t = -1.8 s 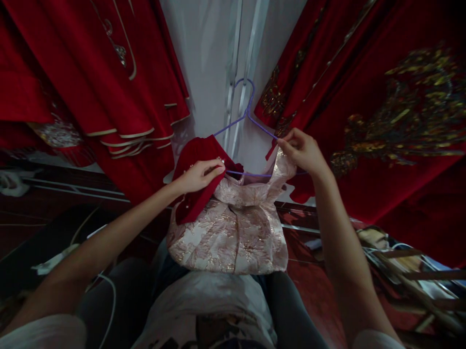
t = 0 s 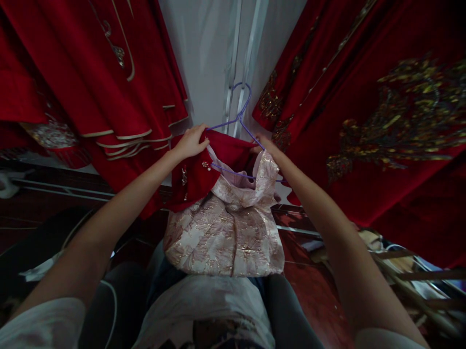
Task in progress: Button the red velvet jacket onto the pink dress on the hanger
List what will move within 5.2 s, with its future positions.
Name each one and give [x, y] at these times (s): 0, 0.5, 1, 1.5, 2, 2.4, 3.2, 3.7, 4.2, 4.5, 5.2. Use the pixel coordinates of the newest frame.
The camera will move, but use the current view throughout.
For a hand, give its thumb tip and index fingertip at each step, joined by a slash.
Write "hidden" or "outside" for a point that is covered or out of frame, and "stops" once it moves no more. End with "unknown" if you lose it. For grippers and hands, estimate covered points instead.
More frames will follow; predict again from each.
red velvet jacket: [204, 163] [230, 152] [233, 155] [229, 153] [232, 155] [233, 171] stops
left hand: [208, 141]/[212, 131] [206, 144]/[211, 133] [212, 148]/[210, 135] [205, 164]/[203, 142] [205, 165]/[204, 166] [236, 145]/[232, 146] [233, 167]/[228, 161] [231, 165]/[229, 161] [231, 166]/[233, 162] [231, 165]/[232, 161] [230, 168]/[229, 163]
right hand: [246, 144]/[251, 143] [292, 145]/[296, 141] [245, 158]/[247, 161] [242, 154]/[244, 149] [246, 162]/[247, 153] [235, 165]/[239, 158] [238, 162]/[235, 157] [237, 161]/[233, 156] [235, 164]/[234, 156] [234, 164]/[235, 156] [235, 183]/[241, 164]

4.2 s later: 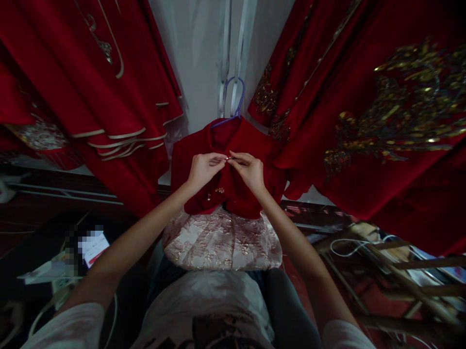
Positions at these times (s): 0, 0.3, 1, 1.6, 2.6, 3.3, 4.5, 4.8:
left hand: [226, 162]/[228, 158] [226, 162]/[227, 157] [226, 165]/[224, 160] [229, 176]/[232, 174] [203, 176]/[202, 173] [207, 188]/[204, 184] [214, 202]/[213, 198] [213, 202]/[212, 199]
right hand: [230, 160]/[229, 153] [229, 160]/[229, 152] [231, 180]/[237, 161] [243, 196]/[245, 187] [208, 174]/[204, 172] [221, 179]/[216, 176] [217, 197]/[216, 195] [218, 197]/[215, 197]

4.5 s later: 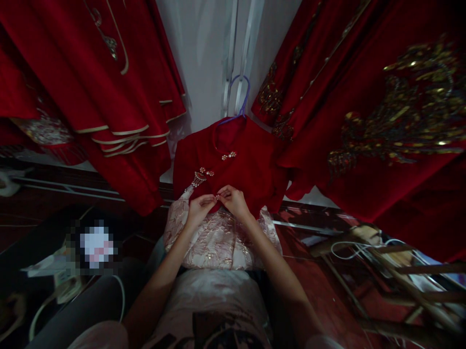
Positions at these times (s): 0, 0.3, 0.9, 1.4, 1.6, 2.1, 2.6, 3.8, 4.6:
left hand: [216, 201]/[215, 197] [214, 201]/[214, 198] [217, 202]/[215, 199] [215, 199]/[213, 200] [211, 188]/[210, 187] [208, 177]/[209, 176] [224, 167]/[225, 161] [232, 159]/[233, 159] [229, 157]/[231, 155]
right hand: [219, 197]/[218, 194] [220, 196]/[217, 196] [221, 198]/[221, 195] [219, 199]/[220, 198] [223, 205]/[223, 202] [232, 206]/[230, 204] [239, 214]/[235, 211] [236, 171]/[234, 168] [221, 132]/[225, 123]

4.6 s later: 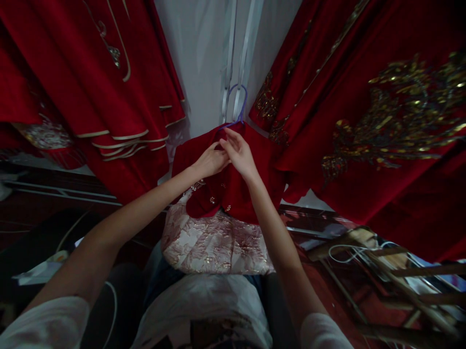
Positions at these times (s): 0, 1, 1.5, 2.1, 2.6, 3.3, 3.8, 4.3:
red velvet jacket: [227, 177] [232, 153] [231, 154] [182, 189] stops
pink brocade dress: [219, 239] [219, 239] [223, 220] [222, 221] [223, 222] stops
left hand: [228, 161]/[229, 159] [205, 152]/[202, 154] [197, 147]/[193, 146] [193, 145]/[187, 147] [185, 168]/[178, 170] [230, 181]/[228, 182] [229, 181]/[228, 183] [217, 165]/[219, 168]
right hand: [219, 138]/[223, 129] [271, 141]/[279, 152] unknown

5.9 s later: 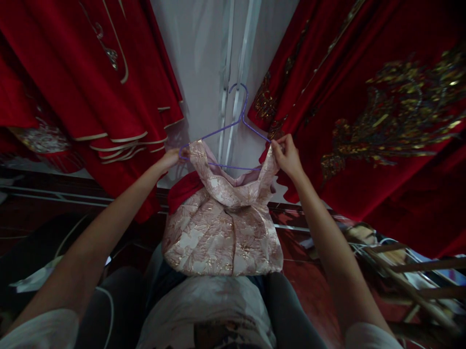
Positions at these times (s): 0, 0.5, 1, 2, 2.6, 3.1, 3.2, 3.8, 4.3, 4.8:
red velvet jacket: [183, 190] [181, 196] [181, 193] [181, 188] [193, 177] [196, 165] [196, 166] [223, 149] [229, 150] [228, 159]
left hand: [190, 151]/[190, 156] [187, 192]/[185, 191] unknown
right hand: [273, 142]/[275, 143] [273, 141]/[275, 141] [273, 141]/[275, 143] [272, 141]/[275, 144] [271, 145]/[279, 151] [235, 145]/[239, 144] [230, 153]/[234, 152] [275, 139]/[279, 134] [290, 169]/[295, 161] [239, 160]/[240, 159]

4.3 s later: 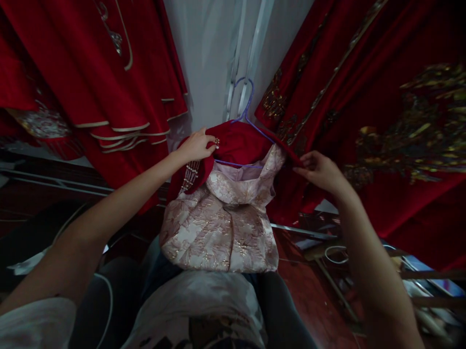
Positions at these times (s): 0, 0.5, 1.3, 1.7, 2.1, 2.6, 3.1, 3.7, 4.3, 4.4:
red velvet jacket: [233, 147] [231, 156] [233, 156] [233, 157] [234, 164] [232, 173] stops
left hand: [215, 148]/[216, 145] [217, 150]/[215, 151] [201, 175]/[202, 176] [198, 168]/[193, 170] [230, 179]/[228, 182] [227, 170]/[225, 164] [226, 172]/[229, 167] [232, 170]/[232, 168] [232, 174]/[232, 175] [233, 173]/[234, 173]
right hand: [294, 170]/[301, 162] [242, 157]/[244, 156] [240, 165]/[245, 162] [246, 162]/[248, 161] [248, 165]/[251, 163] [235, 170]/[236, 166] [237, 169]/[234, 166] [238, 167]/[236, 162] [237, 171]/[236, 166] [236, 172]/[240, 161]

